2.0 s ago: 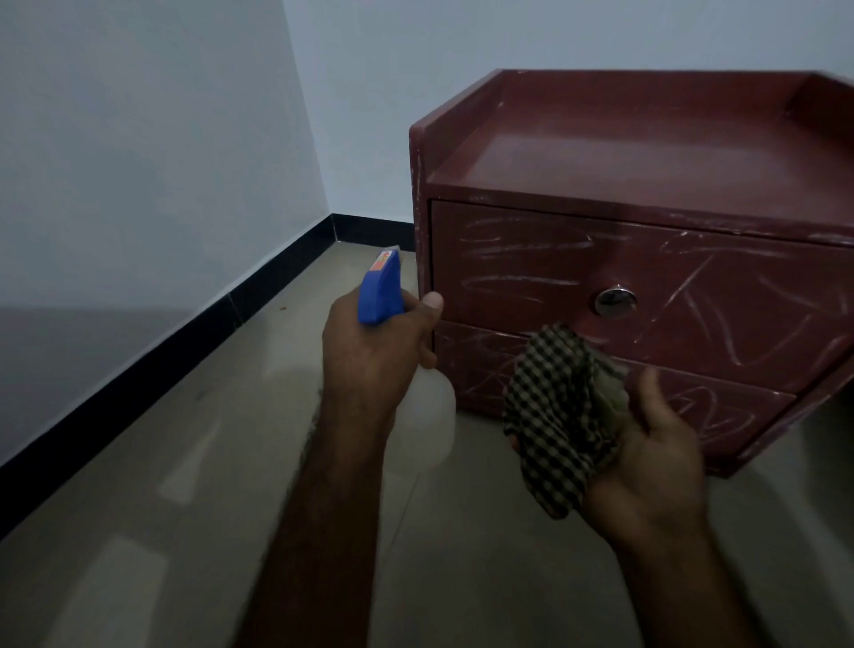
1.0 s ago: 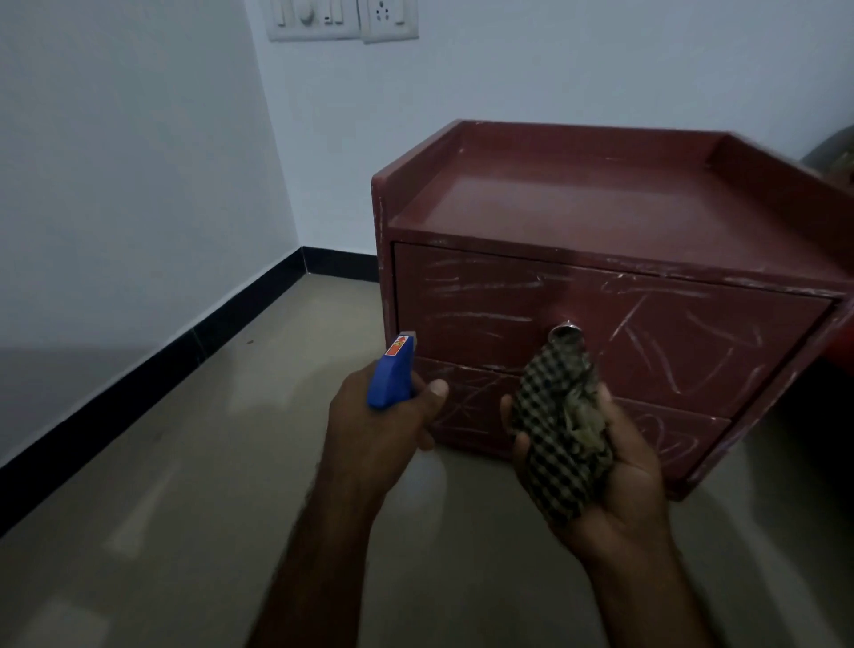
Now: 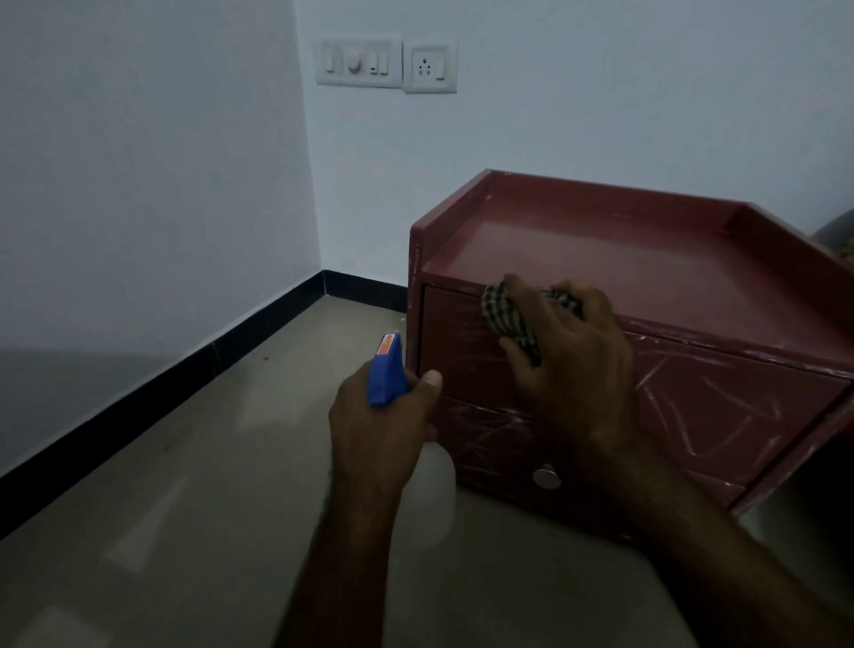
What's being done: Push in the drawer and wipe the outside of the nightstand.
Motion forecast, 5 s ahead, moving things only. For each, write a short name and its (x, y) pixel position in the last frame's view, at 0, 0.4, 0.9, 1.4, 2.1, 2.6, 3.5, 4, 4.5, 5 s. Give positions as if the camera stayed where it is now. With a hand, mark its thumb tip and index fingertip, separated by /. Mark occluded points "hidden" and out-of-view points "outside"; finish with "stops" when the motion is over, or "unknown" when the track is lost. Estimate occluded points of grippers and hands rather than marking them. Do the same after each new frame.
spray bottle with blue nozzle: (388, 381) (385, 358) (360, 338) (344, 346) (347, 364) (346, 372) (343, 387) (349, 384) (361, 382) (365, 385)
checkered cloth: (518, 311) (495, 290) (452, 284) (429, 270) (423, 241) (421, 291) (423, 288) (445, 311) (457, 329) (464, 362)
left hand: (429, 373)/(417, 391) (422, 347)/(411, 362) (401, 327)/(388, 346) (384, 335)/(374, 351) (383, 352)/(371, 368) (383, 364)/(370, 379) (381, 379)/(366, 390) (387, 378)/(375, 388) (402, 376)/(390, 390) (407, 379)/(395, 396)
right hand: (514, 342)/(524, 275) (489, 321)/(488, 274) (447, 315)/(436, 271) (425, 302)/(414, 252) (425, 282)/(418, 233) (420, 325)/(411, 282) (421, 316)/(426, 272) (445, 330)/(452, 287) (470, 368)/(467, 311) (480, 389)/(484, 351)

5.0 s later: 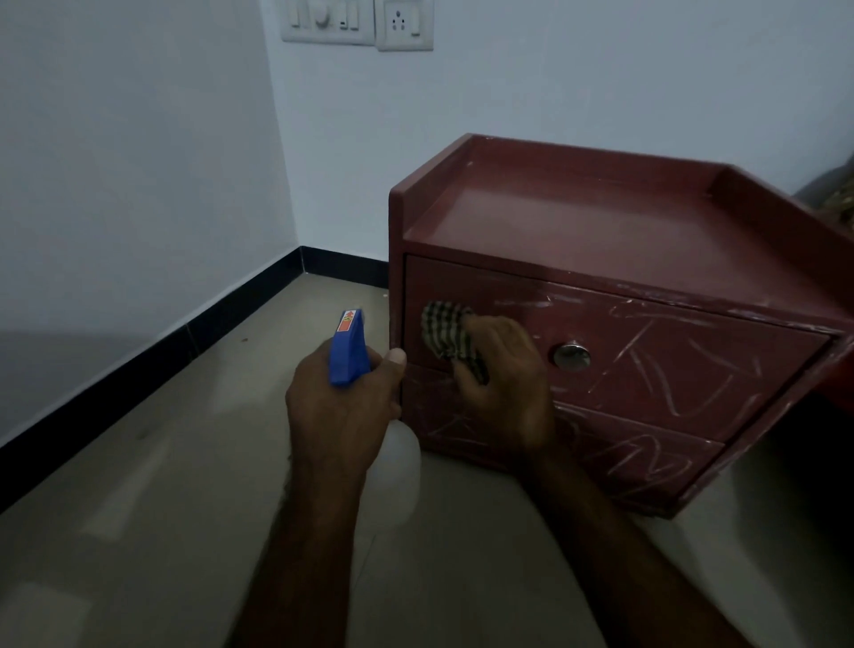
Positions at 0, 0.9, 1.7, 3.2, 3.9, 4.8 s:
spray bottle with blue nozzle: (348, 359) (372, 369) (387, 364) (499, 372) (548, 387) (583, 397)
checkered cloth: (450, 333) (465, 286) (557, 299) (703, 330) (824, 333) outside
left hand: (392, 351)/(380, 369) (413, 363)/(403, 375) (432, 360)/(420, 374) (551, 373)/(544, 378) (597, 391)/(601, 378) (642, 405)/(626, 413)
right hand: (467, 360)/(470, 320) (474, 310)/(484, 279) (562, 328)/(588, 291) (693, 341)/(748, 312) (805, 343)/outside (853, 371)/outside

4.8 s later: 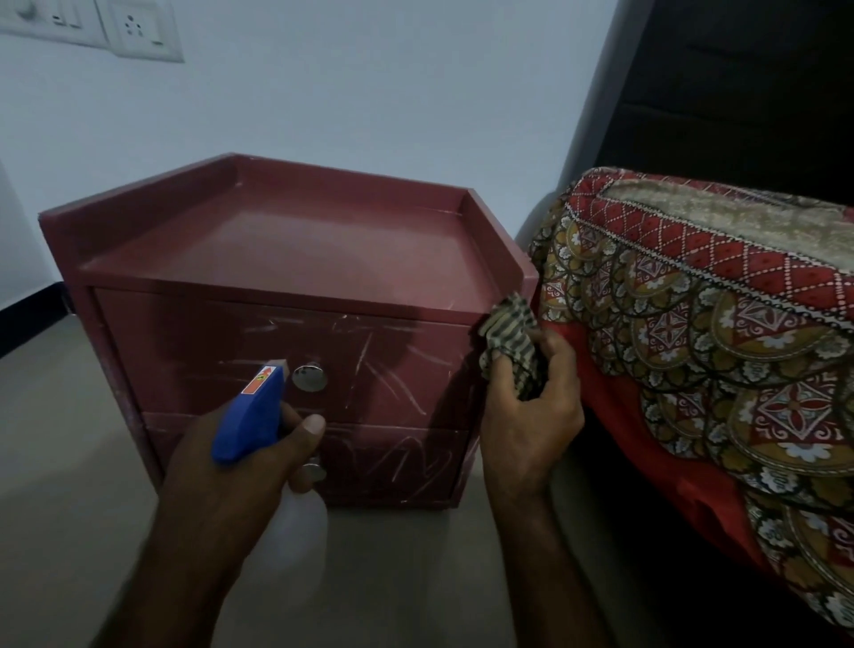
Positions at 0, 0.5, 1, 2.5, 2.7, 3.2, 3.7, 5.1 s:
spray bottle with blue nozzle: (252, 425) (256, 422) (282, 425) (277, 430) (275, 426) (325, 476) (336, 479) (280, 451)
checkered cloth: (511, 341) (511, 353) (502, 364) (483, 426) (478, 445) (488, 446) (495, 428) (470, 377)
left hand: (318, 421)/(304, 432) (322, 419)/(310, 432) (342, 425)/(328, 444) (335, 431)/(323, 450) (333, 430)/(323, 448) (371, 498)/(349, 510) (379, 500)/(354, 513) (340, 457)/(325, 469)
right hand: (505, 356)/(536, 329) (505, 361)/(538, 337) (495, 375)/(536, 345) (477, 440)/(521, 414) (471, 455)/(513, 429) (486, 447)/(541, 429) (491, 429)/(548, 413) (459, 389)/(504, 351)

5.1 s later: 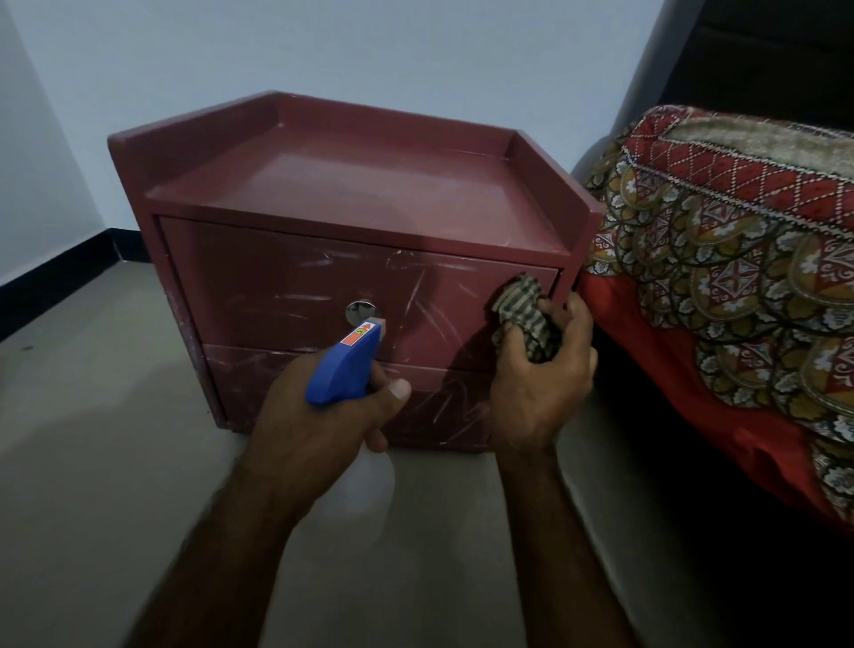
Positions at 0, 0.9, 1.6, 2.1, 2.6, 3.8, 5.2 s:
spray bottle with blue nozzle: (346, 373) (308, 361) (314, 365) (296, 360) (273, 353) (254, 364) (242, 366)
checkered cloth: (524, 317) (440, 298) (466, 290) (451, 285) (417, 280) (424, 312) (417, 360)
left hand: (404, 380)/(387, 393) (375, 364)/(360, 381) (378, 372)/(364, 383) (357, 372)/(347, 377) (336, 365)/(327, 359) (324, 369)/(318, 358) (310, 374)/(303, 369)
right hand: (512, 329)/(561, 291) (442, 321)/(475, 269) (473, 308)/(514, 261) (451, 302)/(491, 252) (408, 294)/(440, 242) (420, 342)/(438, 297) (426, 374)/(444, 333)

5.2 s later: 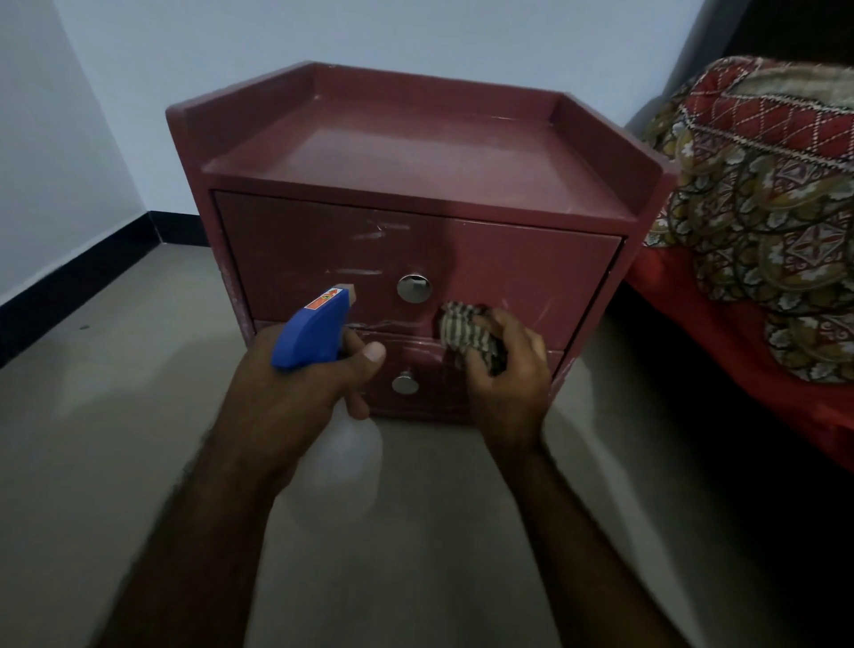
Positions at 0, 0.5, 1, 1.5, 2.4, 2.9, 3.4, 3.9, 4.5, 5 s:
spray bottle with blue nozzle: (315, 337) (326, 340) (343, 350) (344, 346) (347, 350) (315, 360) (290, 349) (289, 344) stops
checkered cloth: (468, 334) (507, 314) (513, 327) (537, 332) (574, 334) (505, 346) (394, 334) (479, 323) (487, 262) (430, 244)
left hand: (379, 345)/(375, 340) (390, 348)/(384, 347) (409, 353)/(406, 343) (409, 353)/(405, 345) (411, 358)/(409, 351) (379, 363)/(377, 359) (354, 352)/(350, 343) (350, 349)/(345, 346) (339, 340)/(330, 361) (340, 340)/(329, 358)
right hand: (478, 348)/(497, 307) (510, 331)/(541, 290) (510, 345)/(542, 312) (533, 346)/(567, 317) (567, 342)/(606, 325) (503, 350)/(538, 334) (388, 343)/(426, 317) (477, 316)/(525, 313) (488, 259)/(532, 245) (431, 268)/(456, 218)

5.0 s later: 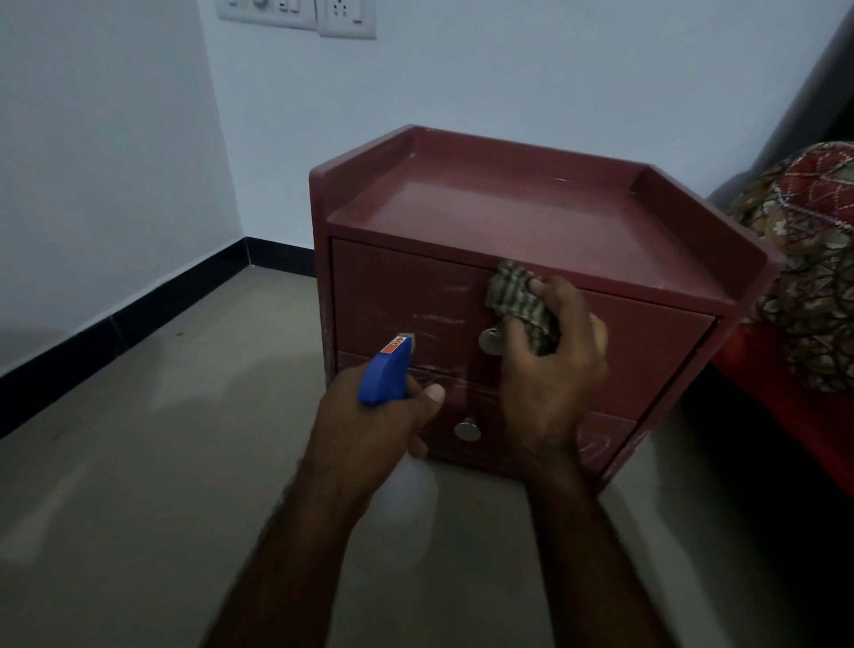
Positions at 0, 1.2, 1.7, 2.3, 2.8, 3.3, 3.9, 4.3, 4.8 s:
spray bottle with blue nozzle: (387, 378) (368, 354) (331, 351) (323, 363) (325, 358) (324, 365) (316, 368) (298, 372) (261, 373)
checkered cloth: (520, 305) (492, 295) (470, 290) (447, 319) (456, 327) (439, 321) (424, 350) (403, 353) (386, 365)
left hand: (431, 386)/(417, 401) (414, 362)/(402, 377) (380, 360)/(368, 374) (371, 370)/(361, 386) (373, 368)/(363, 384) (373, 374)/(362, 388) (366, 377)/(356, 393) (350, 379)/(339, 388) (314, 380)/(301, 388)
right hand: (519, 327)/(550, 283) (489, 315)/(525, 272) (464, 308)/(506, 268) (441, 335)/(478, 293) (456, 331)/(494, 322) (437, 329)/(473, 324) (419, 356)/(454, 342) (398, 360)/(435, 340) (379, 366)/(416, 348)

